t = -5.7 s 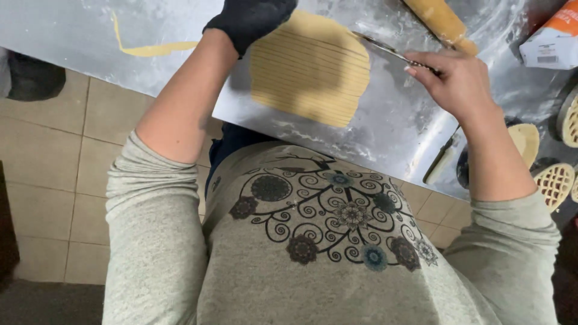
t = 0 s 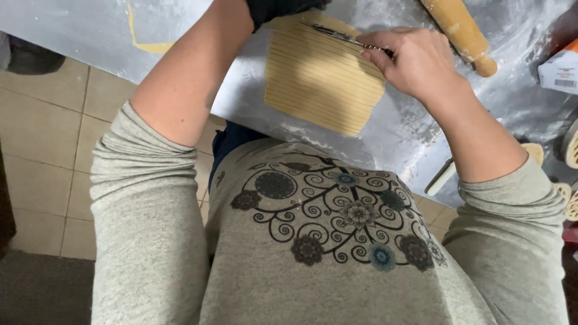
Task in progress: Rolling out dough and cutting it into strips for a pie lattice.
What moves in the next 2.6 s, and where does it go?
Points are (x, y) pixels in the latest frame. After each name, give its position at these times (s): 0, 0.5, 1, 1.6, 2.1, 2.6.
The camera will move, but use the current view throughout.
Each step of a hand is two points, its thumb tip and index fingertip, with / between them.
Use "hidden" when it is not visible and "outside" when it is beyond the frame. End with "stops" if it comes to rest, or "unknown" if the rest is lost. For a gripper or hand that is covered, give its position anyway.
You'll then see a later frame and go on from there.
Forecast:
metal pastry wheel cutter: (348, 39) (310, 24) (411, 55) (412, 68) (410, 63) (416, 54)
dough edge trimming: (323, 19) (323, 19) (323, 19) (349, 33) stops
right hand: (362, 55)/(363, 40) (327, 41)/(323, 25) (427, 73)/(427, 62) (425, 85)/(427, 73) (422, 77)/(422, 67) (427, 68)/(430, 56)

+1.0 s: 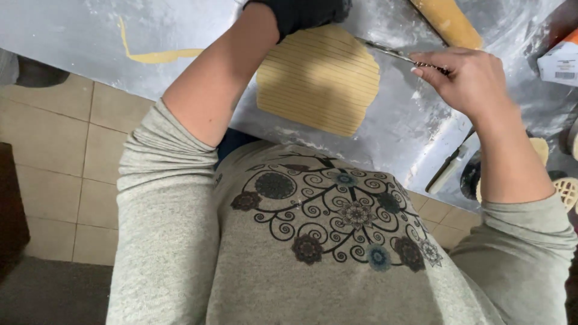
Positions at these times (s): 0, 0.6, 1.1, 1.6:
metal pastry wheel cutter: (402, 56) (403, 69) (401, 64) (406, 55)
dough edge trimming: (332, 30) (336, 39) stops
left hand: outside/(332, 17) (344, 8)/(335, 20) (349, 14)/(339, 24) (353, 15)/(341, 25)
right hand: (418, 73)/(419, 62) (417, 85)/(419, 73) (413, 78)/(413, 67) (418, 69)/(420, 56)

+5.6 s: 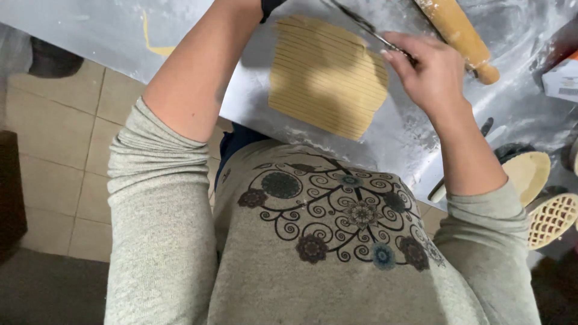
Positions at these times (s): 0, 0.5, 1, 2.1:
metal pastry wheel cutter: (370, 30) (420, 84) (433, 76) (423, 98)
right hand: (386, 56)/(386, 40) (418, 107)/(425, 95) (426, 103)/(433, 92) (422, 117)/(436, 107)

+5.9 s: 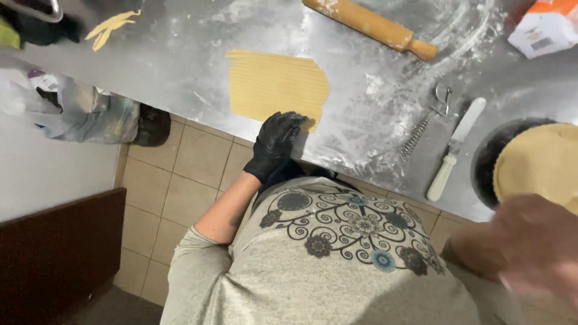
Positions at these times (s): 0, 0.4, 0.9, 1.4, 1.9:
left hand: (297, 128)/(302, 116) (319, 129)/(306, 85) (330, 126)/(318, 76) (321, 124)/(317, 77) (370, 160)/(383, 116)
right hand: (572, 270)/(493, 235) (392, 158)/(378, 164) (382, 163)/(368, 166) (394, 168)/(385, 168) (448, 167)/(462, 163)

